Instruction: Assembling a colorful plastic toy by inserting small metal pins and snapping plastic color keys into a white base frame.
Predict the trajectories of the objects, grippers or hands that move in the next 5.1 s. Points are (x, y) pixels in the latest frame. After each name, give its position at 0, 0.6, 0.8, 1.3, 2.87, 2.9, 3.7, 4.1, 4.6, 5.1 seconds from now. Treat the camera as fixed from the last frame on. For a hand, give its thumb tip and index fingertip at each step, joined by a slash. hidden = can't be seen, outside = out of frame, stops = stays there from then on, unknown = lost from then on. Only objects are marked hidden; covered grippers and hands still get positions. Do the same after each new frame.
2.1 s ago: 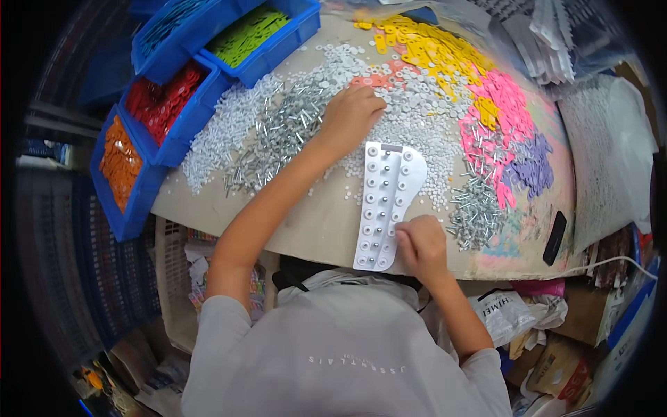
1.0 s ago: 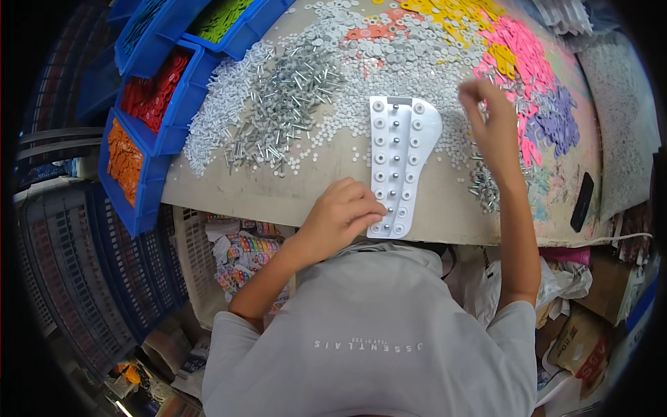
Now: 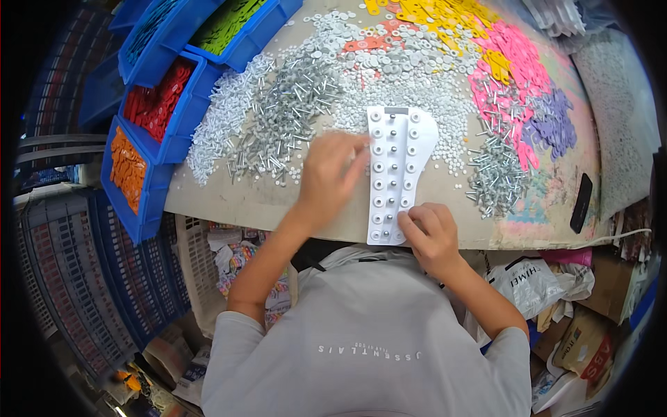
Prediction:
orange key: hidden hidden hidden hidden hidden hidden hidden hidden (137, 169) (210, 136)
red key: hidden hidden hidden hidden hidden hidden hidden hidden (168, 92) (415, 104)
white plastic washer: hidden (393, 79) (374, 74) (358, 181) hidden hidden hidden hidden hidden hidden
left hand: (368, 156)/(367, 147) (389, 80)/(386, 76) (376, 83)/(375, 79) (355, 183)/(356, 171) (332, 196)/(329, 183) (338, 196)/(335, 181) (133, 182)/(134, 179) (157, 158)/(157, 166) (139, 158)/(139, 154) (210, 127)/(218, 114)
right hand: (409, 231)/(404, 216) (450, 170)/(452, 164) (465, 118)/(466, 112) (472, 74)/(478, 75) (440, 180)/(440, 170) (430, 172)/(429, 161) (196, 75)/(192, 72) (190, 75)/(194, 74) (169, 83)/(180, 89) (427, 106)/(429, 106)

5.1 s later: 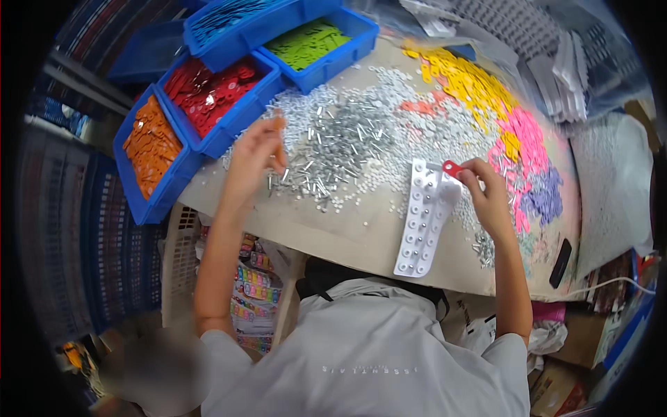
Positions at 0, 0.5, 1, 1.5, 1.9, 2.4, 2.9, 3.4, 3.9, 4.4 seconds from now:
orange key: (279, 144) (416, 162) (437, 173) stops
red key: (453, 169) (425, 186) (430, 188) stops
blue key: hidden hidden hidden hidden hidden (223, 21) (223, 15) (226, 10) (425, 183) (431, 195)
green key: hidden hidden hidden hidden hidden hidden (326, 29) (451, 181) (424, 214) (423, 212)
left hand: (274, 135)/(283, 126) (404, 157)/(402, 160) (423, 169)/(423, 152) (239, 10)/(224, 3) (244, 29)/(243, 28) (222, 7)/(229, 13) (225, 11)/(227, 11) (221, 7)/(221, 3) (410, 178)/(409, 178) (414, 192)/(408, 187)
right hand: (461, 173)/(462, 173) (431, 186)/(438, 177) (427, 188)/(449, 163) (408, 160)/(411, 137) (331, 54)/(338, 45) (315, 61)/(314, 58) (325, 31)/(324, 35) (456, 187)/(454, 181) (433, 214)/(438, 211) (426, 216)/(443, 199)

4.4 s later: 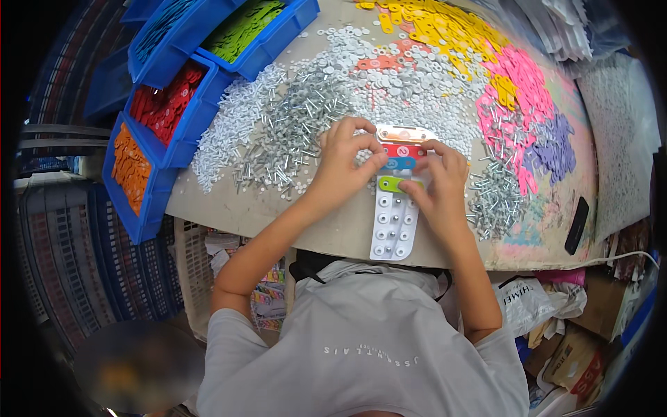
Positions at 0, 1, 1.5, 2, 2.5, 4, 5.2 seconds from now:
salmon key: hidden hidden hidden (377, 63) (354, 73) (399, 200) (399, 200)
yellow key: hidden hidden hidden hidden (461, 65) (397, 218) (396, 216)
left hand: (384, 161)/(377, 156) (393, 167)/(386, 163) (393, 130)/(388, 110) (364, 65)/(357, 62) (338, 72)/(333, 68) (384, 216)/(372, 185) (372, 224)/(365, 201)
right hand: (405, 186)/(420, 164) (403, 187)/(436, 149) (402, 186)/(435, 153) (473, 100)/(475, 94) (462, 69)/(467, 66) (409, 217)/(421, 218) (428, 240)/(427, 233)

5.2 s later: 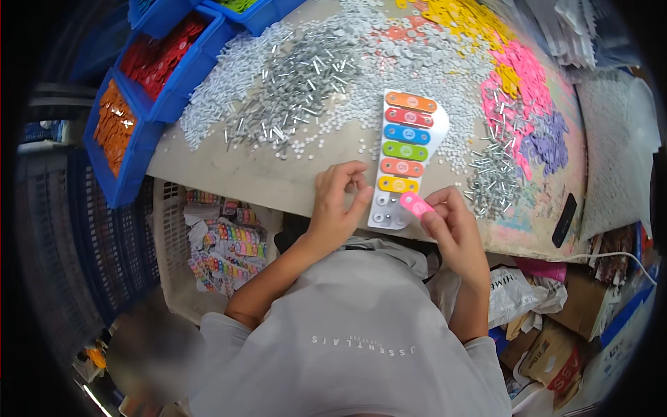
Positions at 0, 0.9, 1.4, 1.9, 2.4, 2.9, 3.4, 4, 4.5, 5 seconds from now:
pink key: (417, 205) (395, 198) stops
purple key: hidden hidden hidden (524, 150) (522, 174) (407, 226) (389, 214) stops
left hand: (368, 192)/(363, 168) (373, 218)/(363, 178) (374, 226)/(374, 181) (377, 222)/(376, 179) (374, 218)/(366, 178) (389, 221)/(387, 192) (372, 212)/(376, 186) (364, 210)/(364, 182) (345, 191)/(347, 188) (223, 128)/(222, 125)
right hand: (427, 211)/(426, 205) (493, 161)/(493, 166) (516, 157)/(523, 163) (518, 154)/(525, 158) (517, 180)/(524, 185) (405, 234)/(414, 226) (397, 217)/(403, 211) (424, 205)/(433, 211) (525, 145)/(527, 144) (470, 189)/(470, 190)

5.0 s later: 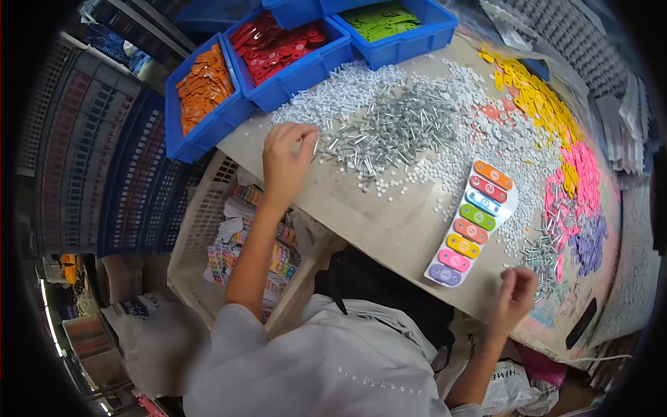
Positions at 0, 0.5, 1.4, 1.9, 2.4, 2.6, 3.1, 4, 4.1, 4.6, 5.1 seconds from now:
left hand: (317, 137)/(317, 135) (328, 117)/(325, 114) (476, 154)/(476, 158) (483, 165)/(466, 167) (486, 173)/(471, 169) (479, 165)/(464, 150) (348, 102)/(346, 98) (368, 117)/(369, 114) (399, 157)/(399, 155) (428, 205)/(426, 199) (429, 203)/(427, 197)
right hand: (514, 272)/(513, 274) (501, 263)/(501, 265) (508, 174)/(507, 182) (501, 179)/(503, 199) (502, 182)/(507, 204) (506, 187)/(506, 196) (510, 270)/(509, 270) (575, 232)/(576, 238) (576, 233)/(576, 237) (576, 234)/(578, 235) (577, 242)/(577, 245)

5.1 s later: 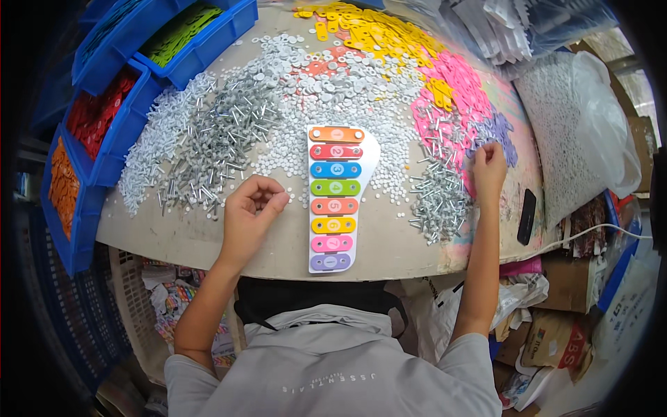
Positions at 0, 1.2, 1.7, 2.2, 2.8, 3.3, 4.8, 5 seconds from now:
left hand: (284, 196)/(280, 192) (324, 144)/(326, 147) (333, 145)/(317, 139) (328, 142)/(312, 139) (293, 177)/(287, 162) (179, 135)/(177, 135) (325, 160)/(313, 144) (330, 164)/(318, 146)
right hand: (479, 149)/(481, 152) (366, 149)/(373, 147) (356, 145)/(372, 149) (348, 148)/(368, 143) (449, 125)/(452, 125) (465, 141)/(467, 144) (353, 162)/(374, 137) (348, 163)/(369, 141)

